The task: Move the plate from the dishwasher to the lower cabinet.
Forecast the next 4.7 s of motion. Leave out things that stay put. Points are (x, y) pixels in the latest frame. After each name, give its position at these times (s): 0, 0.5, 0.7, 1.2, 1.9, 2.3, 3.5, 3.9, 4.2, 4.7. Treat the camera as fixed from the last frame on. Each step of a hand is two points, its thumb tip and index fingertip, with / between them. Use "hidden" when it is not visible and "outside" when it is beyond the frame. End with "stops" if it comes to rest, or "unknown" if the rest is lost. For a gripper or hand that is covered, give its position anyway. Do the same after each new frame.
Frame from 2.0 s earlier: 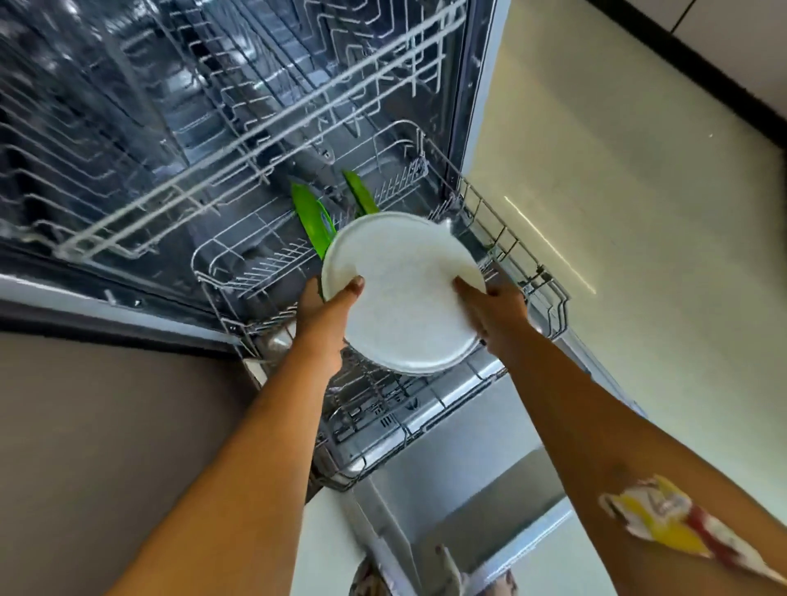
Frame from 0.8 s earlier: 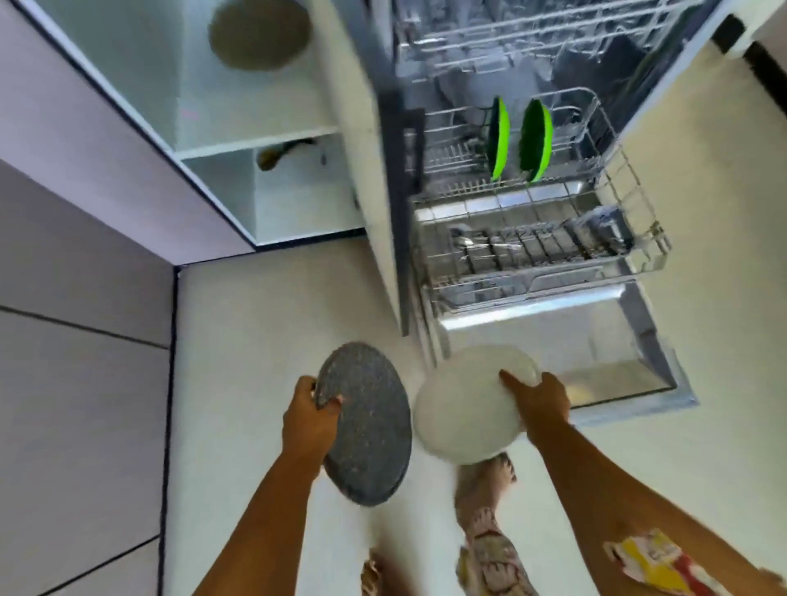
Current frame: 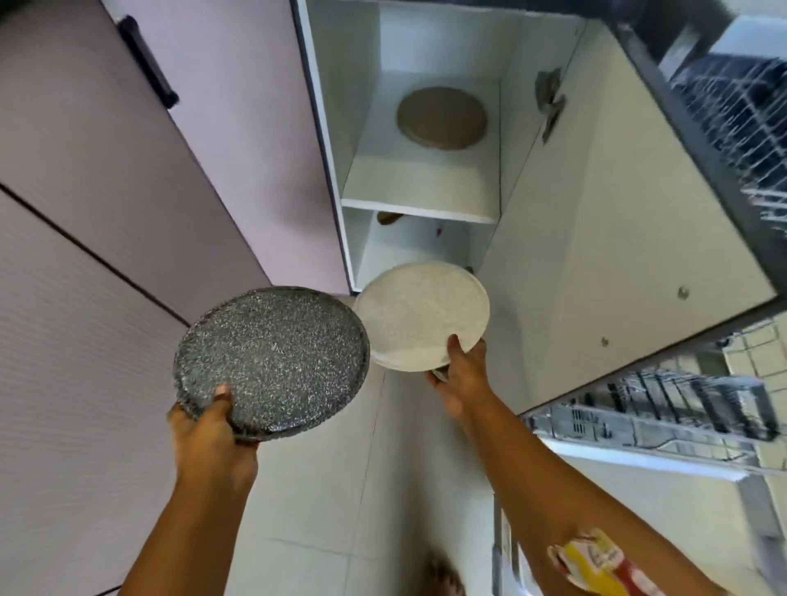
white plate: (422, 316) (453, 188) (458, 156) (450, 140) (437, 119) (437, 119) (444, 109) (449, 101) stops
dark grey speckled plate: (272, 362) (374, 209) (395, 178) (396, 149) (399, 148) (408, 158) (435, 142) (435, 142) (440, 137) (441, 124)
left hand: (228, 389)/(206, 380) (336, 229)/(325, 222) (363, 197)/(351, 187) (373, 166)/(363, 158) (377, 161)/(367, 157) (384, 163)/(370, 158) (413, 184)/(406, 170) (400, 187)/(394, 173) (399, 202)/(394, 177) (399, 209)/(398, 181)
right hand: (448, 333)/(459, 324) (451, 217)/(455, 210) (465, 181)/(448, 185) (474, 172)/(459, 181) (455, 161)/(445, 162) (437, 169)/(445, 173) (422, 180)/(424, 155) (417, 187)/(427, 160) (434, 187)/(431, 165) (441, 182)/(432, 147)

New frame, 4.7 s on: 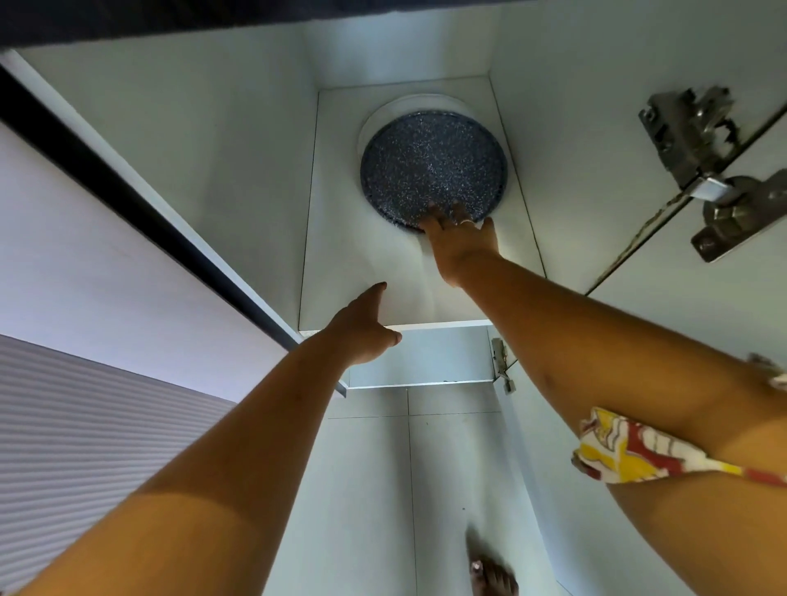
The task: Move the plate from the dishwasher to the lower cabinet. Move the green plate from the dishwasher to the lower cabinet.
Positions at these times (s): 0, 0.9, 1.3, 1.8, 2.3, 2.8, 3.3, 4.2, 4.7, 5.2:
green plastic plate: hidden hidden (770, 329) (770, 329) (770, 329) (775, 316) outside outside outside outside
left hand: (397, 330)/(383, 276) outside outside outside outside outside outside outside outside outside
right hand: (450, 258)/(424, 206) outside/(541, 572) outside outside outside outside outside outside outside outside

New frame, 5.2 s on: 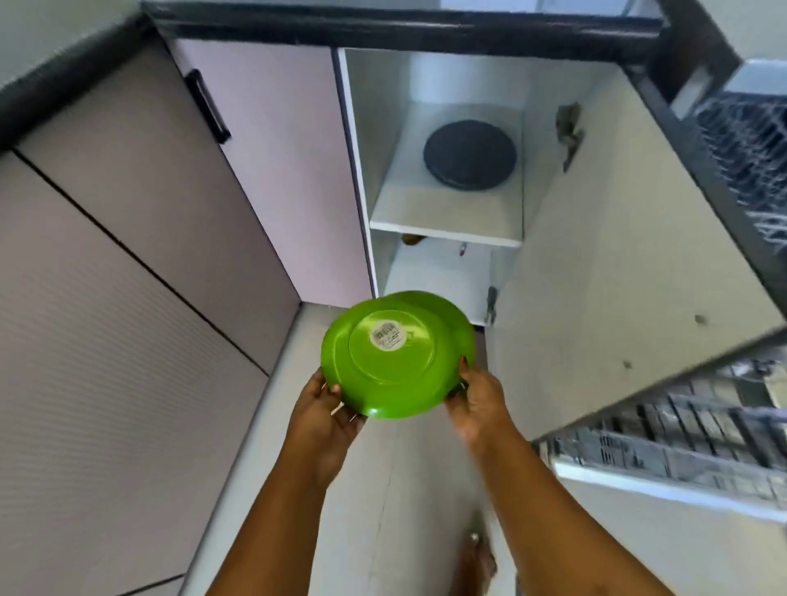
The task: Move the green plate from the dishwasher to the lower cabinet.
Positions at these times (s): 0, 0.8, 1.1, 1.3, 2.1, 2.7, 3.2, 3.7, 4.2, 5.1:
green plastic plate: (391, 358) (427, 201) (433, 197) (431, 195) (432, 186) (465, 198) (466, 192) (466, 193) (452, 178) (447, 182)
green plastic plate: (437, 332) (457, 157) (459, 148) (459, 146) (452, 119) stops
left hand: (343, 389)/(342, 360) (399, 220)/(396, 200) (408, 216)/(405, 200) (409, 217)/(402, 198) (410, 203)/(405, 185) (431, 215)/(431, 201) (446, 207)/(435, 188) (446, 213)/(442, 192) (439, 201)/(434, 175) (431, 203)/(426, 186)
right hand: (453, 361)/(450, 355) (483, 203)/(481, 200) (487, 195)/(487, 197) (482, 198)/(502, 203) (466, 182)/(469, 192) (493, 205)/(501, 212) (456, 212)/(494, 197) (464, 205)/(516, 197) (455, 183)/(494, 180) (454, 193)/(483, 198)

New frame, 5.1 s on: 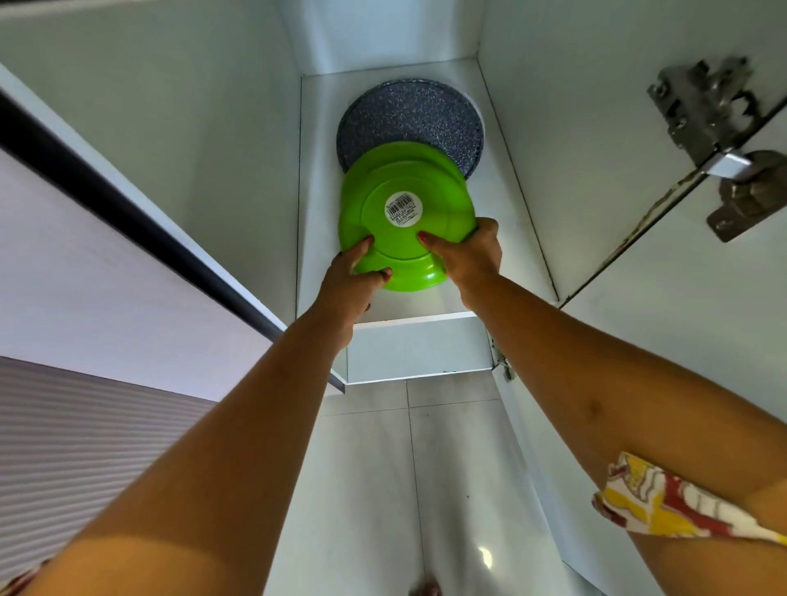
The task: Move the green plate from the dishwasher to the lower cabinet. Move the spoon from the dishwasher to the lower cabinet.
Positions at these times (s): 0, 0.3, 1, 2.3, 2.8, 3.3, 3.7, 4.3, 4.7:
green plastic plate: (406, 225) (390, 235) stops
small steel spoon: hidden hidden hidden hidden hidden outside (749, 548) (736, 543) (738, 559)
large steel spoon: hidden hidden hidden hidden hidden hidden (774, 493) (765, 551) (752, 571)
left hand: (388, 268)/(370, 233) (382, 280)/(360, 245) (419, 379)/(393, 319) outside outside outside (737, 531)/(761, 530) (738, 512)/(737, 505) (733, 517)/(734, 523)
right hand: (420, 234)/(465, 225) (403, 245)/(456, 227) (459, 321)/(493, 286) outside outside/(778, 505) outside (773, 520)/(749, 480) (772, 533)/(745, 518) (751, 477)/(727, 454)

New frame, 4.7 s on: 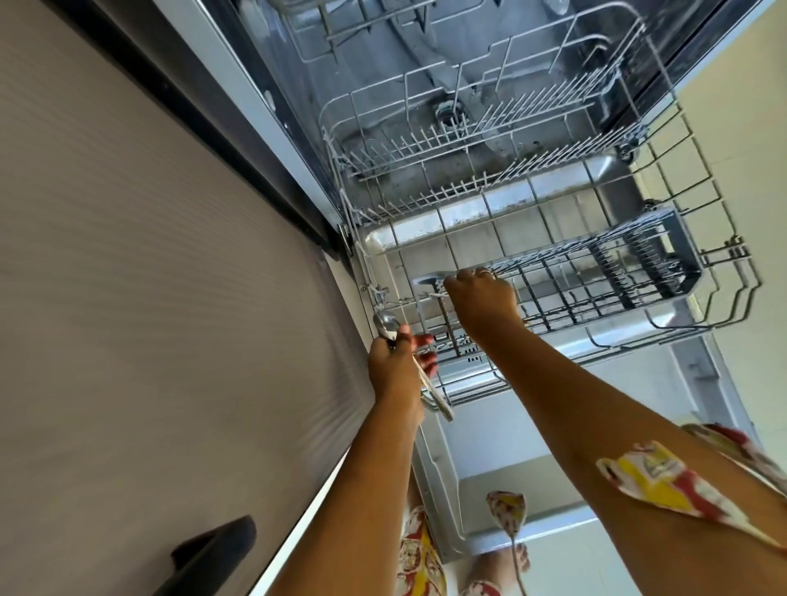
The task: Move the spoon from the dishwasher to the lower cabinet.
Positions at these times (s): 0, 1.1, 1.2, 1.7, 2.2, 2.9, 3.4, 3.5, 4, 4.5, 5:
small steel spoon: (406, 360) outside outside outside outside (49, 220) (76, 229) (84, 233) (69, 232) (96, 223) (106, 188)
large steel spoon: (416, 366) outside outside outside outside (111, 103) (114, 79) (121, 79) (134, 70) (131, 77) (131, 77)
small steel spoon: (450, 280) outside outside (11, 582) (19, 397) (162, 110) (137, 96) (141, 96) (155, 87) (148, 112) (148, 105)
left hand: (405, 328)/(412, 332) outside outside outside outside (40, 200)/(20, 183) (62, 203)/(66, 201) (69, 208)/(78, 208) (50, 190)/(62, 208) (69, 190)/(92, 196) (80, 176)/(100, 160)
right hand: (460, 293)/(449, 278) outside outside outside outside (143, 116)/(145, 114) (145, 106)/(153, 101) (147, 102)/(155, 98) (154, 93)/(168, 83) (156, 114)/(163, 102) (145, 97)/(158, 83)

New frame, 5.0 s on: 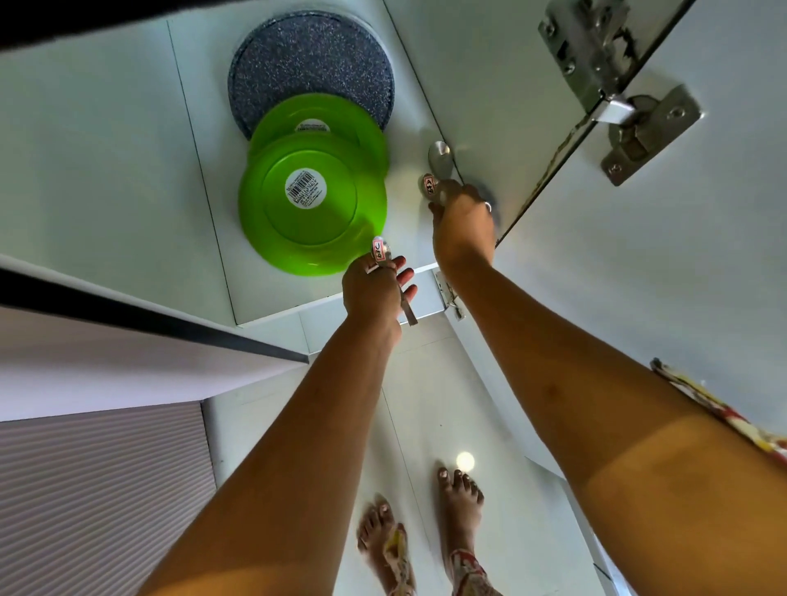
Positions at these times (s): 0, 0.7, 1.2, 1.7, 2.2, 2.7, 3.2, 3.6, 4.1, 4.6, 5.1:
small steel spoon: (392, 276) (423, 230) (421, 217) (422, 215) (424, 213) (420, 213) (418, 213) (428, 213) stops
left hand: (388, 268)/(390, 251) (418, 237)/(416, 214) (411, 244)/(421, 225) (411, 248)/(409, 206) (403, 258)/(421, 215) (419, 259)/(416, 209) (418, 265)/(419, 212) (437, 266)/(442, 228) (434, 273)/(437, 230) (428, 275)/(426, 216) (433, 286)/(432, 225)
right hand: (444, 199)/(444, 185) (430, 252)/(418, 241) (423, 234)/(416, 238) (447, 221)/(446, 213) (441, 206)/(435, 192) (439, 215)/(438, 215) (444, 213)/(445, 194) (450, 205)/(453, 189) (448, 210)/(443, 188) (443, 215)/(441, 190) (441, 241)/(438, 214)

